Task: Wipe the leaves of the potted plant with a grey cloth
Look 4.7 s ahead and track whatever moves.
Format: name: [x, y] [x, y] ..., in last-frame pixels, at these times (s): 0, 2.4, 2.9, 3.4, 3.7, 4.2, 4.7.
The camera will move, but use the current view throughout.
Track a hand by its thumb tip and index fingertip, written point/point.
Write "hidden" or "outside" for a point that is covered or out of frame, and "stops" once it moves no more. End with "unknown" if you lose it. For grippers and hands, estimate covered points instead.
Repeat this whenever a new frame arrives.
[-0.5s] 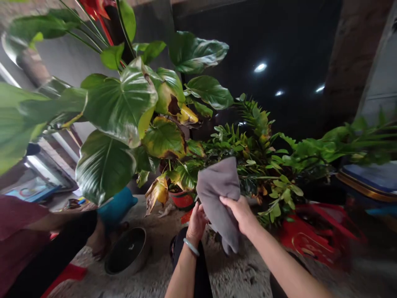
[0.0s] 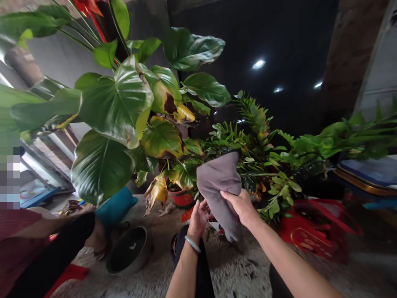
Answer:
grey cloth: [220, 192] [204, 198] [203, 190] [214, 189] [226, 233] [251, 217] [245, 186]
right hand: [222, 194]/[222, 196] [207, 201]/[203, 199] [206, 199]/[204, 197] [218, 196]/[216, 196] [223, 224]/[222, 219] [247, 199]/[246, 200] [248, 180]/[248, 179]

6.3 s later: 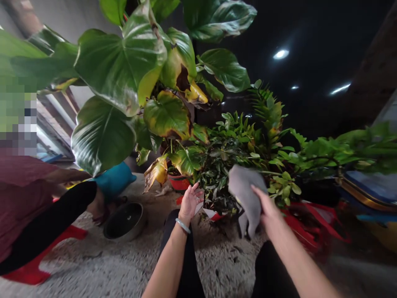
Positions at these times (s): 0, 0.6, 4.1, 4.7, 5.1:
grey cloth: [247, 196] [236, 226] [200, 178] [207, 203] [199, 174]
right hand: [250, 188]/[249, 187] [238, 202]/[235, 204] [201, 181]/[199, 180] [202, 188]/[200, 187] [202, 179]/[199, 176]

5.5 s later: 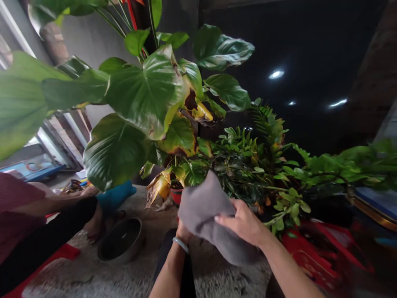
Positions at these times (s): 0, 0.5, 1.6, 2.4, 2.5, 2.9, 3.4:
grey cloth: [213, 215] [222, 217] [267, 202] [248, 216] [253, 237] [254, 203] [261, 189]
left hand: [188, 199]/[197, 195] [187, 199]/[201, 198] [191, 199]/[200, 202] [194, 200]/[202, 200] [193, 200]/[201, 200] [193, 201]/[200, 199] [196, 203]/[195, 198]
right hand: [216, 218]/[210, 213] [228, 218]/[224, 211] [270, 194]/[268, 190] [252, 199]/[244, 200] [254, 214]/[246, 215] [259, 197]/[255, 196] [262, 189]/[259, 189]

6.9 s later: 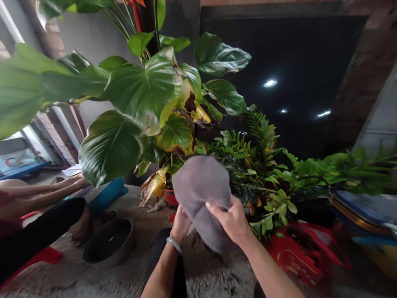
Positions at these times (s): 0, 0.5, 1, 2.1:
grey cloth: [204, 197] [203, 214] [217, 221] hidden
right hand: [206, 203]/[204, 200] [206, 215]/[202, 210] [222, 219]/[220, 212] unknown

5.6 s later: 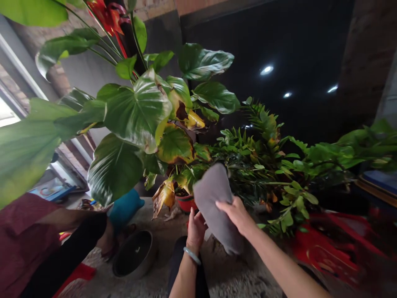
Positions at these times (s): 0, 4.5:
grey cloth: [217, 205] [253, 220]
left hand: [195, 205]/[209, 204] [258, 198]/[255, 198]
right hand: [217, 206]/[215, 205] [278, 192]/[259, 195]

